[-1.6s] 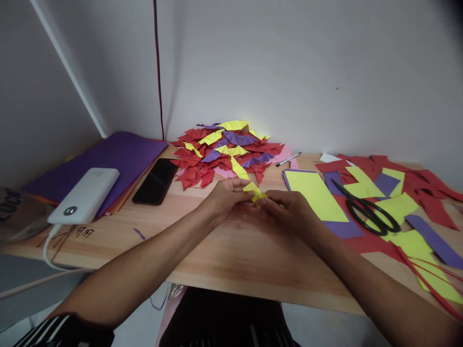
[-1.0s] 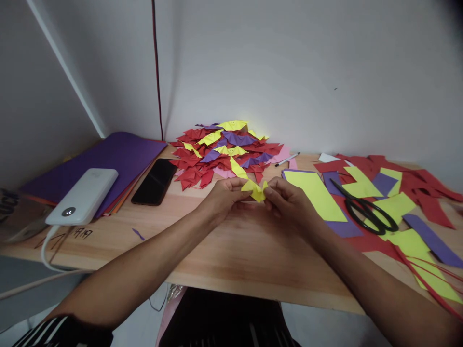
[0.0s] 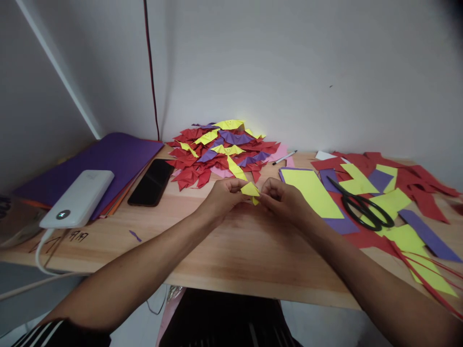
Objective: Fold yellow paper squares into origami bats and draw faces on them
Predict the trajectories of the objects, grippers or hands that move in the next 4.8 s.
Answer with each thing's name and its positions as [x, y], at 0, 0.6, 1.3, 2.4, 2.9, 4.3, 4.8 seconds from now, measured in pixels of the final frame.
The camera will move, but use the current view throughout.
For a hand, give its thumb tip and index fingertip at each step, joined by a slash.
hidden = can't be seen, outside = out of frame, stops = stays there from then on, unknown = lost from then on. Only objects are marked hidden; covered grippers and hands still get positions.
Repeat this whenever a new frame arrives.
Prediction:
folded yellow origami paper: [251, 191] [249, 190] [248, 208] [252, 206] stops
left hand: [259, 197]/[256, 190] [255, 190]/[252, 189] [241, 201]/[243, 207] [244, 206]/[240, 213] [242, 209]/[242, 213] stops
right hand: [254, 195]/[265, 199] [257, 193]/[259, 200] [255, 199]/[258, 206] [264, 216]/[259, 215] [254, 234]/[254, 215] [256, 226]/[262, 208] [249, 224]/[259, 202]

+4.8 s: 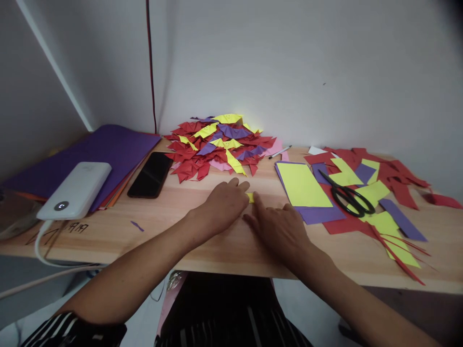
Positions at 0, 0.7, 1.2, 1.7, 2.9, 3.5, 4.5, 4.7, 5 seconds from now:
folded yellow origami paper: [250, 198] [251, 198] [252, 198] [251, 199] [250, 198] [248, 195] [241, 180] [240, 181] [244, 174]
left hand: [241, 202]/[241, 204] [242, 201]/[241, 205] [241, 200]/[241, 203] [242, 198]/[238, 204] [241, 199]/[240, 202] [236, 194]/[249, 186] [230, 175]/[240, 164] [230, 174]/[238, 162] [247, 174]/[244, 168]
right hand: [248, 213]/[257, 193] [248, 215]/[257, 195] [251, 220]/[255, 198] [256, 217]/[256, 199] [254, 214]/[258, 195] [258, 204]/[257, 186] [253, 184]/[250, 180] [253, 187]/[251, 187] [256, 185]/[256, 183]

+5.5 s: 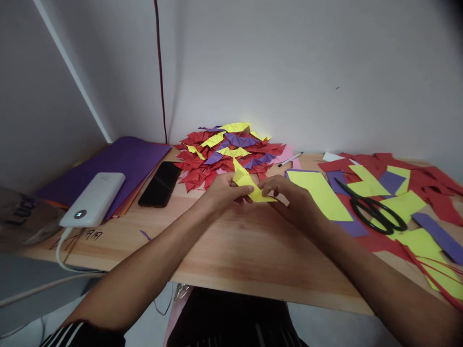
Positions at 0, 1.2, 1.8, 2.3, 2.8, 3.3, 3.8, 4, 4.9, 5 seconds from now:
left hand: [256, 189]/[253, 186] [256, 191]/[254, 182] [255, 189]/[256, 187] [253, 188]/[257, 182] [255, 189]/[258, 185] [260, 195]/[262, 188] [265, 200]/[265, 191] [265, 202]/[265, 193] stops

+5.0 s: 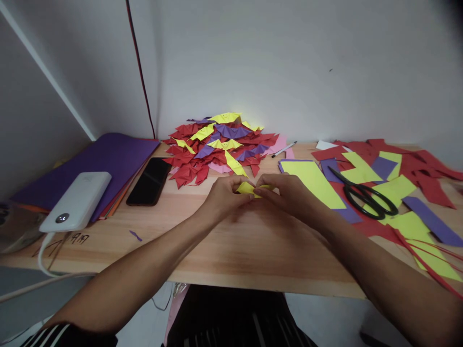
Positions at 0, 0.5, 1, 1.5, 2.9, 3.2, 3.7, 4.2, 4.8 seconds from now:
folded yellow origami paper: [249, 189] [255, 182] [253, 183] [254, 184] [255, 184] [254, 183] [256, 178] [253, 179] [252, 181]
left hand: [256, 198]/[256, 188] [258, 189]/[253, 182] [257, 191]/[255, 189] [261, 192]/[257, 198] [249, 193]/[255, 190] [255, 197]/[256, 194] [259, 187]/[260, 184] [255, 184]/[252, 181] [256, 187]/[254, 183]

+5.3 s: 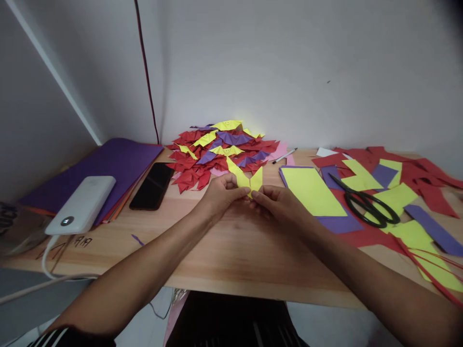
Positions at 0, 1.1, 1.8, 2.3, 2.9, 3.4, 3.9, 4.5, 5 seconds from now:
folded yellow origami paper: [250, 184] [246, 182] [245, 182] [247, 180] [242, 186] [241, 189] [242, 191] [243, 189] [245, 184]
left hand: [253, 190]/[246, 187] [257, 186]/[242, 200] [256, 185]/[241, 198] [258, 186]/[251, 195] [255, 190]/[250, 190] [256, 190]/[251, 190] [251, 183]/[251, 185] [245, 173]/[249, 181] [254, 191]/[247, 195]
right hand: [251, 193]/[254, 206] [251, 195]/[248, 202] [249, 196]/[253, 209] [252, 193]/[255, 207] [246, 200]/[251, 215] [245, 202]/[250, 220] [246, 202]/[250, 218] [248, 200]/[251, 215] [248, 196]/[250, 211]

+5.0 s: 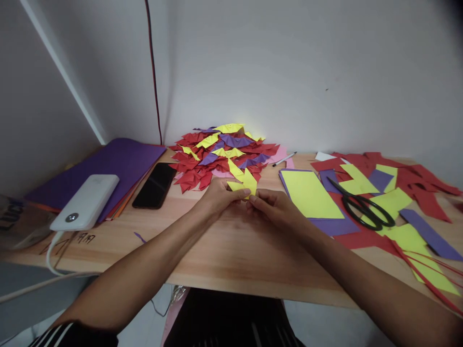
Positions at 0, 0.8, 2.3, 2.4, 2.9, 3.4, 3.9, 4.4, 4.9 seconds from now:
right hand: [249, 197]/[250, 212] [250, 197]/[251, 210] [252, 198]/[252, 211] [250, 197]/[252, 212] [248, 198]/[249, 214] [246, 203]/[249, 220] [246, 203]/[246, 222] [246, 204]/[248, 221] [247, 198]/[249, 215]

